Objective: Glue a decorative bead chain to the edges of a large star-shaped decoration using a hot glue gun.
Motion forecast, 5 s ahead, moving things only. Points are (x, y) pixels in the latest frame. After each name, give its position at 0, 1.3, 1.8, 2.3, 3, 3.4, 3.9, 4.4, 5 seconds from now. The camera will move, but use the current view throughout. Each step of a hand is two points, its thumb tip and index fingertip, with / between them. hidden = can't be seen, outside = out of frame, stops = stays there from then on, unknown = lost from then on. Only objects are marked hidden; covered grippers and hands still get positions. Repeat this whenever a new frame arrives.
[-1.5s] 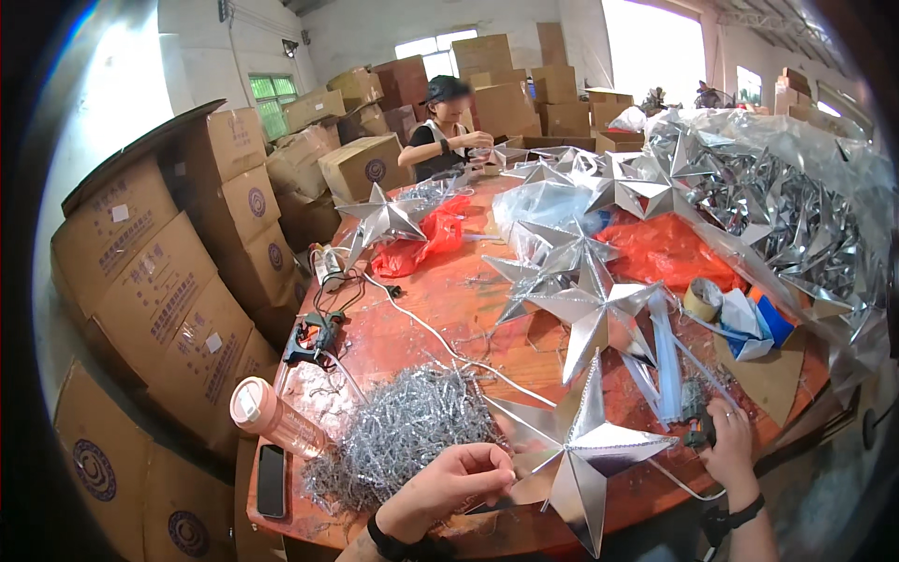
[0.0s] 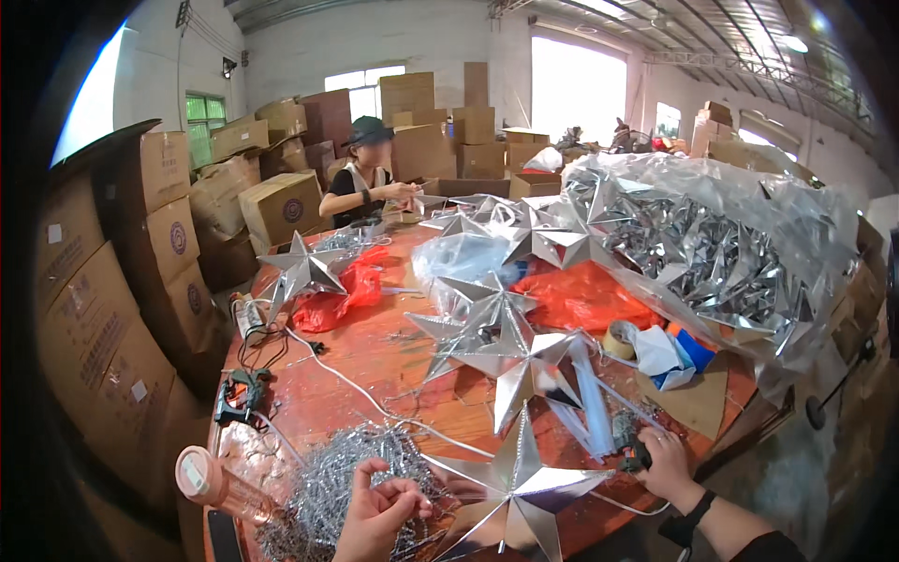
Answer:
dark green hot glue gun: (631, 443) (631, 445) (683, 418) (686, 413) (691, 404) (628, 476) (606, 499) (618, 518) (646, 557)
left hand: (414, 496)/(389, 470) (356, 468)/(347, 444) (361, 473)/(358, 447) (405, 475)/(388, 464) (399, 467)/(402, 457) (390, 479)/(380, 462) (391, 482)/(378, 468) (382, 485)/(366, 481) (373, 475)/(363, 471)
right hand: (636, 467)/(642, 440) (637, 470)/(644, 442) (673, 434)/(685, 415) (699, 412)/(703, 382) (664, 456)/(663, 419) (645, 532)/(621, 468) (616, 551)/(612, 476) outside/(621, 496) outside/(652, 520)

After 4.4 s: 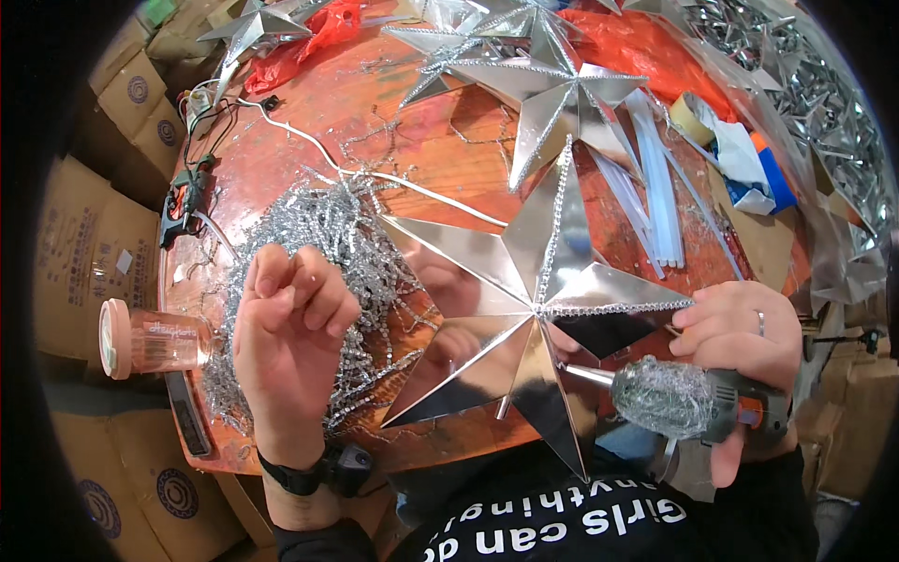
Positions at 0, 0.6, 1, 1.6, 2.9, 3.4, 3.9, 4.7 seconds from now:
dark green hot glue gun: (691, 402) (700, 473) (690, 487) (730, 288) hidden (725, 292) stops
silver bead chain: hidden hidden hidden hidden (839, 395) (656, 403) (648, 404) (617, 370)
left hand: (289, 296)/(269, 289) (273, 278)/(261, 271) (290, 297)/(287, 248) (408, 419)/(396, 402) (812, 508)/(811, 490) (564, 394)/(552, 386) (545, 409)/(543, 396) (518, 322)/(504, 268)
right hand: (691, 507)/(713, 368) (706, 531)/(730, 421) (695, 535)/(720, 444) (733, 328)/(749, 293) (817, 468)/(791, 412) (716, 399)/(700, 412) (699, 398)/(705, 395) (672, 408)/(687, 403)

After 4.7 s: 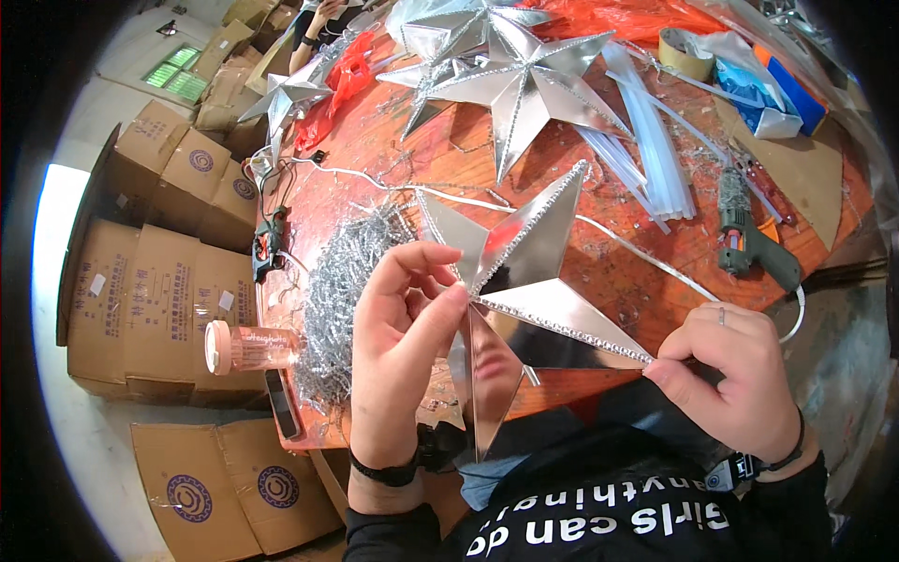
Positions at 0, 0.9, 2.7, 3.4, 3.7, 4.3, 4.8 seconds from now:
dark green hot glue gun: (742, 232) (742, 232) (739, 229) (791, 174) (674, 263) (589, 341) (587, 413)
silver bead chain: (562, 329) (573, 341) (521, 219) stops
left hand: (467, 293)/(454, 254) (467, 301)/(462, 256) (338, 297)/(336, 275) (378, 343)/(340, 274) (329, 332)/(323, 278) (324, 325)/(311, 279) (315, 328)/(303, 324)
right hand: (654, 372)/(674, 367) (669, 383)/(678, 386) (731, 283)/(757, 216) (797, 227)/(813, 170) (692, 431)/(711, 225) (599, 454)/(635, 307) (596, 456)/(637, 370)

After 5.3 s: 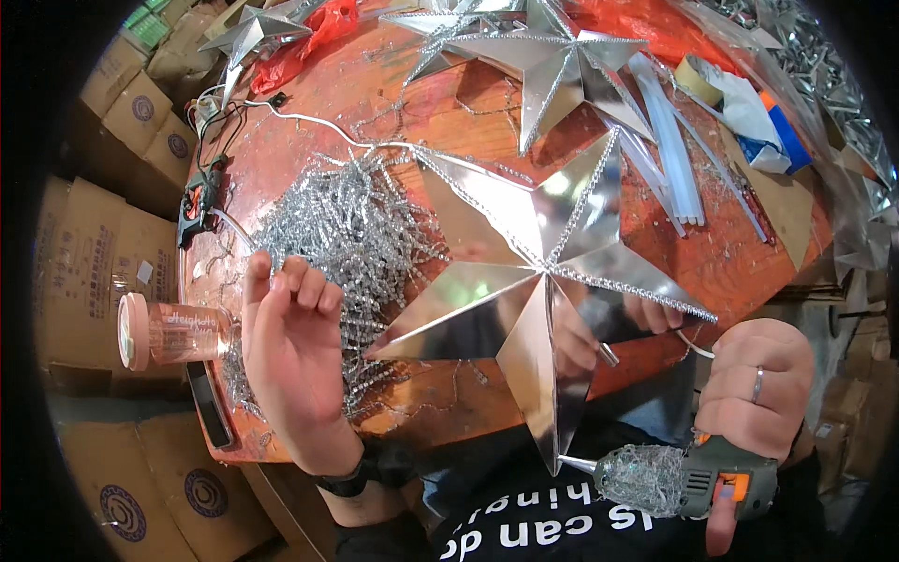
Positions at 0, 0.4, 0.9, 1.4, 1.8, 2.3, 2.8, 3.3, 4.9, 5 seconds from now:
dark green hot glue gun: (681, 481) (701, 486) (736, 228) (748, 233) stops
silver bead chain: hidden hidden hidden hidden hidden (817, 294) (677, 270) (642, 293) (623, 309) (623, 310)
left hand: (279, 287)/(263, 256) (331, 284)/(333, 253) (475, 435)/(435, 401) (338, 261)/(329, 247) unknown
right hand: (698, 450)/(709, 414) (702, 492)/(725, 417) (744, 261)/(757, 224) (793, 257)/(800, 238) (864, 298)/(867, 236) (841, 307)/(833, 273) (758, 275)/(752, 273) (720, 308)/(725, 304) (703, 329)/(707, 322) (705, 327)/(709, 318)

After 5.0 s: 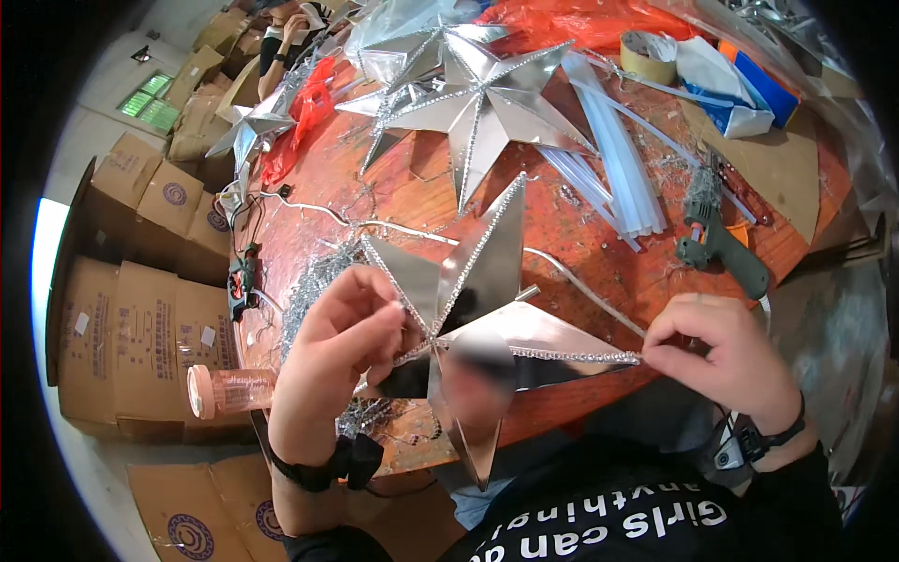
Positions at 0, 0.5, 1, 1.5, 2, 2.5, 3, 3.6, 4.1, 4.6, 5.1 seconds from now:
large silver star: (433, 341) (439, 334) (445, 336) (444, 334) (437, 336) (449, 332) (438, 332) (437, 327) (448, 330) (451, 331) (462, 331)
dark green hot glue gun: (711, 228) (711, 228) (711, 228) (711, 228) (711, 228) (711, 228) (711, 228) (703, 222) (714, 311) (691, 301) (726, 305)
silver bead chain: (541, 354) (544, 345) (550, 344) (549, 342) (546, 334) (547, 336) (543, 337) (545, 339) (545, 339) (537, 341) (529, 326)
left hand: (399, 313)/(390, 301) (460, 396)/(425, 317) (467, 394)/(435, 329) (465, 392)/(444, 336) (445, 368)/(411, 310) (433, 339)/(427, 332) (429, 333)/(421, 331) (402, 337)/(405, 312) (381, 419)/(353, 383) (389, 404)/(365, 371) (395, 416)/(362, 385)
right hand: (656, 354)/(664, 341) (641, 328)/(627, 341) (658, 351)/(657, 364) (654, 351)/(653, 360) (651, 349)/(644, 356) (650, 348)/(646, 353) (667, 344)/(643, 330) (720, 268)/(737, 216) (670, 367)/(682, 295) (653, 352)/(652, 292) (694, 391)/(693, 277)

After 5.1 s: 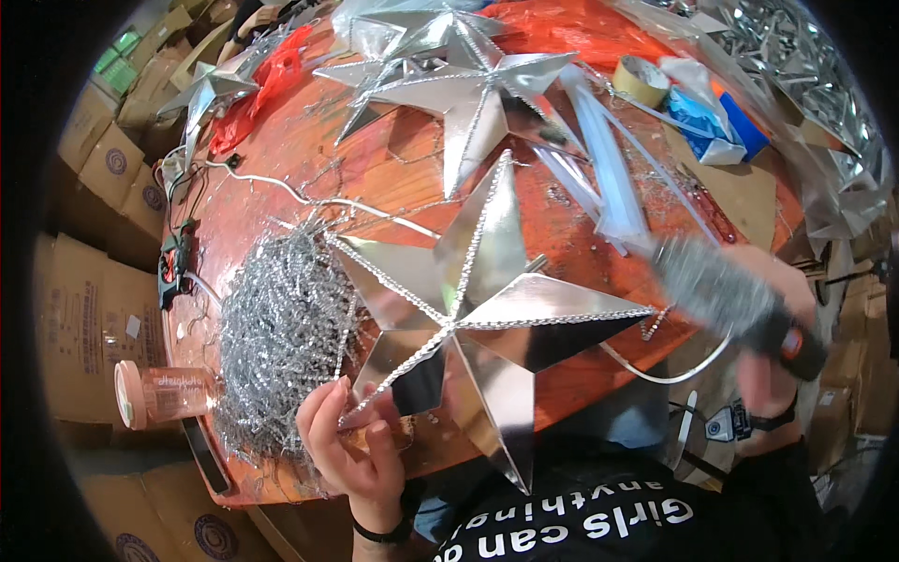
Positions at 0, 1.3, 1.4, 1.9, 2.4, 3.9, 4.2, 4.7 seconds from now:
large silver star: (451, 325) (465, 315) (467, 314) (462, 306) (460, 306) (474, 316) stops
dark green hot glue gun: (730, 302) (641, 451) (641, 458) (642, 501) (636, 469) (689, 234) (699, 248) (699, 248)
left hand: (373, 423)/(330, 387) (363, 418)/(332, 387) (360, 416)/(332, 387) (361, 406)/(333, 383) (359, 407)/(337, 384) (329, 360)/(318, 343) (270, 363)/(258, 359) unknown
right hand: (716, 373)/(706, 276) (663, 454)/(673, 400) (661, 464)/(676, 413) (650, 505)/(671, 442) (636, 502)/(671, 431) (719, 259)/(722, 222) (763, 253)/(763, 225) (752, 386)/(770, 273)

